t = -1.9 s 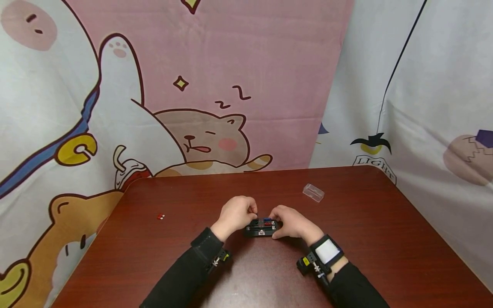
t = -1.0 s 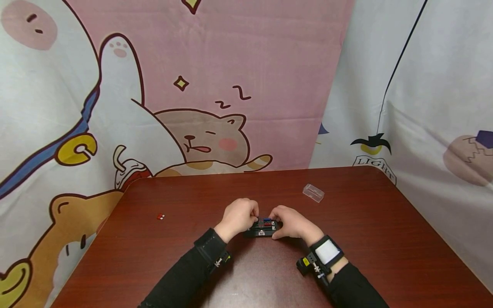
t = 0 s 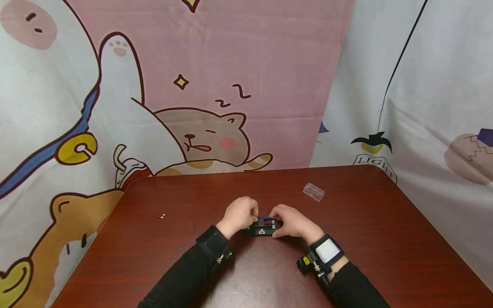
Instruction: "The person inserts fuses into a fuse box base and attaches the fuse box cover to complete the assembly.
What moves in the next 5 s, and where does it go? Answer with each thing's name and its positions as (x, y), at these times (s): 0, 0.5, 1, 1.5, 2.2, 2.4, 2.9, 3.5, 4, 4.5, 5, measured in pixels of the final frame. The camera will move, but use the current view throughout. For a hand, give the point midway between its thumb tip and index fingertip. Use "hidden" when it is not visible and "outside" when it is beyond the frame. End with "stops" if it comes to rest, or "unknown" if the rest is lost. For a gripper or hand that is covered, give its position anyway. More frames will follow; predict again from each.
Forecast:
left hand: (256, 221) (256, 221) (256, 221) (256, 220) (256, 219) (257, 220) (257, 220) (233, 213) (184, 207) (160, 209) (156, 214)

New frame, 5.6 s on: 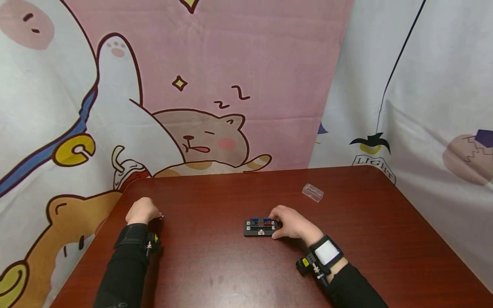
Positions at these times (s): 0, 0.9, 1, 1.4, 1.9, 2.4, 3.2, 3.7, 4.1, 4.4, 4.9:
red blade fuse: (161, 216) (161, 216) (161, 216) (161, 217) (165, 212) (191, 205) hidden hidden hidden hidden hidden
left hand: (153, 213) (153, 215) (153, 215) (152, 215) (159, 213) (187, 205) (228, 209) (250, 218) (258, 222) stops

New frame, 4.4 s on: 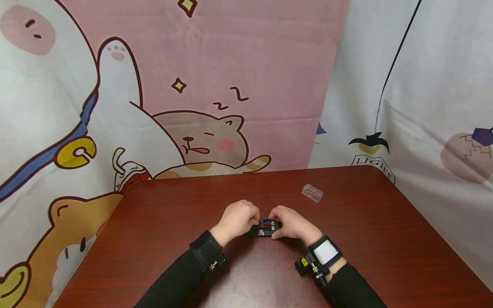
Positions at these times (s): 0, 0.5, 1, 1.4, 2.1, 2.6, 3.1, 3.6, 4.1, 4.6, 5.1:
left hand: (257, 223) (257, 225) (257, 225) (258, 226) (257, 227) (250, 223) (246, 230) stops
right hand: (271, 232) (270, 232) (271, 232) (271, 232) (270, 232) (270, 232) (270, 232) (270, 232) (270, 232) (273, 227) (291, 206)

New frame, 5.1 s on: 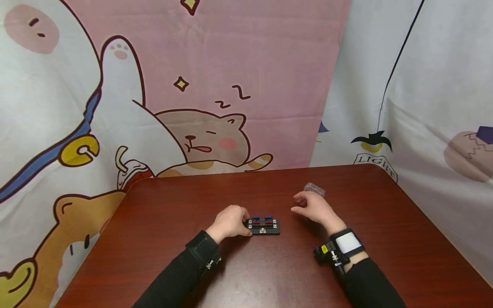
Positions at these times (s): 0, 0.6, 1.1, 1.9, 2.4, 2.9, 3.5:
clear plastic fuse box cover: (314, 190) (312, 190) (313, 191) (283, 199) (265, 211) (263, 218) (262, 220)
right hand: (293, 205) (316, 191) (318, 194) (286, 202) (268, 213) (265, 219) (264, 221)

